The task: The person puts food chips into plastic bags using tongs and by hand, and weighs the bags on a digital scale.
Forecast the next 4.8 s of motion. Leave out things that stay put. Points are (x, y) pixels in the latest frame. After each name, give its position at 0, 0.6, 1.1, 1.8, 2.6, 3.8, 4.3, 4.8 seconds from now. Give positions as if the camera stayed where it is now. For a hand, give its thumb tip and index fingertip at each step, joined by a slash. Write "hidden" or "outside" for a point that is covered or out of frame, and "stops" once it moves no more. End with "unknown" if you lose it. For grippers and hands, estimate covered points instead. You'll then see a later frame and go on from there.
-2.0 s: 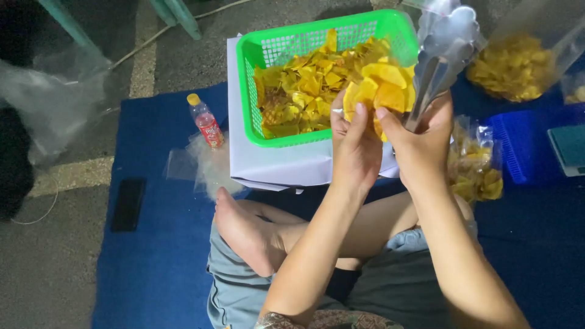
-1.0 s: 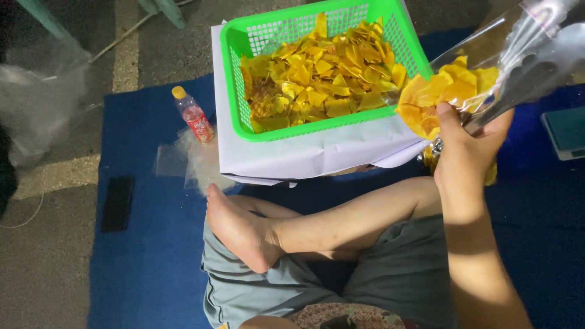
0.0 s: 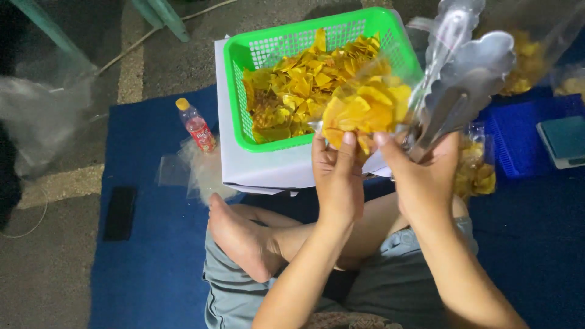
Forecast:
small clear plastic bag of chips: (367, 102) (282, 56) (288, 55) (289, 53) (321, 63) (271, 49) (277, 52) (278, 52)
metal tongs: (445, 87) (452, 104) (411, 76) (424, 69) (434, 63) (410, 77) (414, 72) (418, 82)
left hand: (348, 138)/(342, 120) (246, 81)/(260, 71) (247, 78)/(268, 67) (253, 77)/(266, 68) (276, 77)/(294, 67) (243, 79)/(259, 70) (247, 79)/(261, 71) (249, 76)/(263, 70)
right hand: (383, 144)/(421, 106) (451, 134)/(472, 102) (426, 84)/(425, 68) (435, 85)/(436, 70) (449, 96)/(457, 58) (419, 93)/(427, 79) (427, 82)/(432, 76) (427, 95)/(432, 82)

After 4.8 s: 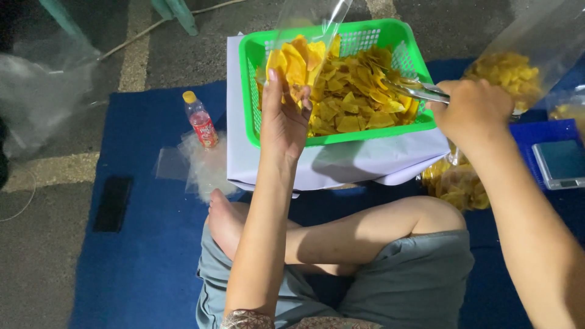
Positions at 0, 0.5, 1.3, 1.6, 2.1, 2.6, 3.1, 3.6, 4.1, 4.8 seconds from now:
small clear plastic bag of chips: (300, 53) (303, 52) (327, 66) (335, 71) (342, 67) (296, 47) (298, 49) (302, 46) (315, 49) (348, 69)
metal tongs: (428, 91) (430, 87) (465, 72) (454, 83) (451, 45) (506, 52) (429, 76) (430, 79) (458, 71) (489, 77)
yellow chip: hidden (382, 74) (383, 33) (365, 54) hidden hidden hidden hidden hidden hidden
large yellow chip: hidden hidden hidden hidden hidden hidden hidden hidden (406, 30) (401, 44)
left hand: (271, 74)/(283, 70) (274, 74)/(284, 70) (306, 87)/(293, 68) (320, 91)/(306, 69) (307, 89)/(311, 79) (275, 83)/(288, 75) (271, 80)/(282, 71) (272, 78)/(284, 69) (288, 74)/(290, 62) (313, 83)/(307, 68)
right hand: (436, 104)/(441, 92) (441, 97)/(442, 85) (485, 98)/(481, 67) (471, 108)/(475, 71) (466, 69)/(460, 36) (515, 87)/(520, 45) (431, 92)/(446, 76) (441, 90)/(445, 84) (472, 100)/(471, 80) (514, 105)/(515, 60)

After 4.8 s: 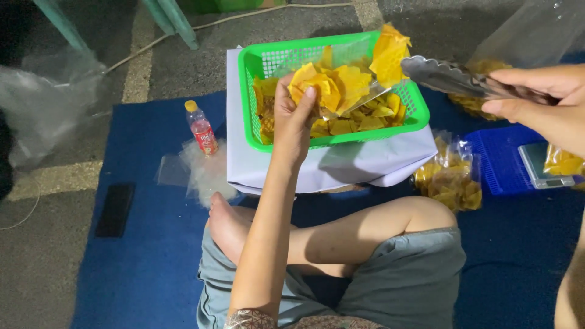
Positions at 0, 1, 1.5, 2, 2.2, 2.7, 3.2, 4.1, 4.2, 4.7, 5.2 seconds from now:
small clear plastic bag of chips: (342, 79) (326, 64) (324, 65) (330, 69) (330, 69) (331, 67) (342, 76) (319, 70) (318, 66) (328, 84) (417, 201)
metal tongs: (471, 83) (422, 44) (418, 34) (423, 43) (418, 40) (423, 20) (418, 44) (453, 36) (480, 38) (473, 194) (463, 235)
large yellow chip: (389, 56) (348, 38) (343, 35) (350, 49) (345, 48) (351, 35) (350, 67) hidden hidden hidden hidden
left hand: (310, 92)/(304, 79) (293, 80)/(298, 71) (295, 80)/(302, 66) (302, 85)/(304, 71) (302, 85)/(304, 69) (303, 86)/(304, 69) (308, 87)/(314, 71) (290, 89)/(307, 78) (287, 86)/(305, 75) (304, 112)/(319, 104) (388, 195)/(389, 177)
right hand: (496, 108)/(493, 68) (453, 64)/(446, 48) (448, 54)/(443, 32) (460, 59)/(454, 46) (458, 57)/(449, 44) (459, 42)/(464, 7) (459, 59)/(450, 38) (494, 73)/(486, 70) (504, 91)/(488, 42) (460, 231)/(462, 207) (425, 241)/(443, 208)

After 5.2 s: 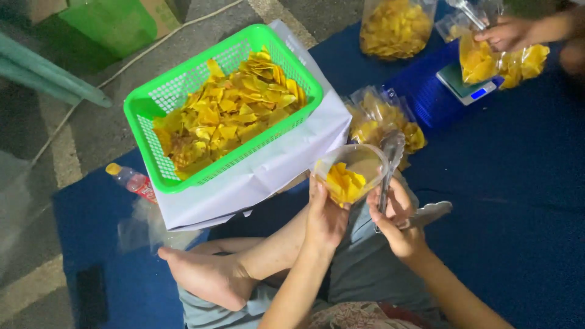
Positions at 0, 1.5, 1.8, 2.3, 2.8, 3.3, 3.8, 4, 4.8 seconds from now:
small clear plastic bag of chips: (349, 175) (383, 179) (385, 180) (392, 156) (382, 147) (388, 158) (378, 158) (387, 147) (423, 113)
metal tongs: (400, 190) (438, 183) (444, 182) (463, 146) (450, 151) (454, 182) (563, 293) (556, 231) (488, 169)
left hand: (318, 182)/(320, 163) (376, 199)/(368, 177) (375, 190)/(373, 180) (388, 170)/(369, 139) (371, 148)/(367, 141) (380, 157)/(374, 149) (368, 157)/(368, 146) (375, 146)/(374, 135) (426, 115)/(412, 106)
right hand: (369, 210)/(376, 172) (402, 193)/(432, 161) (406, 185)/(434, 158) (417, 156)/(447, 128) (418, 169)/(434, 144) (429, 216)/(433, 188) outside/(536, 285) (557, 236)/(531, 224) (471, 177)/(515, 168)

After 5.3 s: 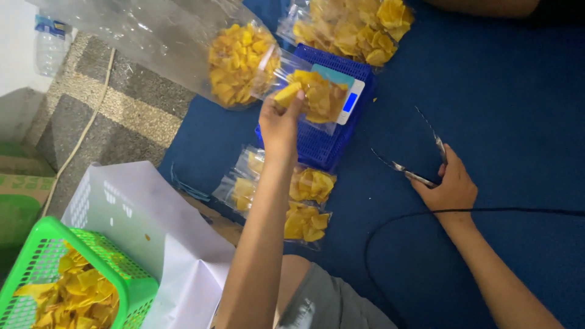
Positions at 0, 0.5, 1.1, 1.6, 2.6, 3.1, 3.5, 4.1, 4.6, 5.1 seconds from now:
small clear plastic bag of chips: (308, 91) (290, 115) (356, 144) (359, 141) (360, 130) (302, 116) (273, 74) (278, 88) (296, 89) (306, 88)
left hand: (300, 94)/(290, 92) (277, 116)/(276, 117) (357, 151)/(352, 139) (356, 150)/(352, 137) (356, 144)/(353, 136) (308, 118)/(301, 111) (269, 76)/(266, 74) (276, 91)/(270, 91) (294, 88)/(286, 84) (303, 90)/(295, 83)

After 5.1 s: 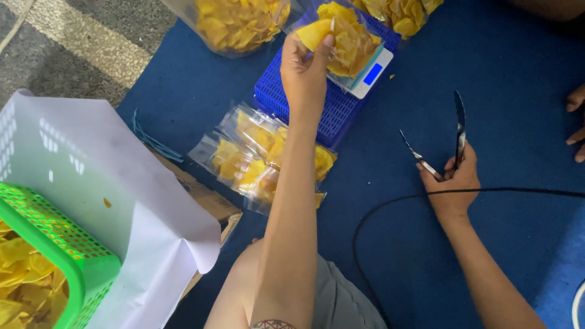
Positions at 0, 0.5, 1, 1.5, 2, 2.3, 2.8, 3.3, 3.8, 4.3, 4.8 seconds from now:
small clear plastic bag of chips: (339, 38) (341, 39) (341, 40) (347, 41) (342, 49) (340, 50) (340, 50) (340, 50) (340, 50) (337, 46) (298, 120)
left hand: (329, 42)/(318, 30) (328, 39)/(314, 26) (331, 38)/(317, 30) (343, 36)/(326, 34) (334, 45)/(314, 44) (332, 45)/(302, 45) (307, 44)/(281, 45) (304, 44)/(279, 45) (304, 48)/(285, 49) (312, 42)/(308, 40) (267, 131)/(258, 126)

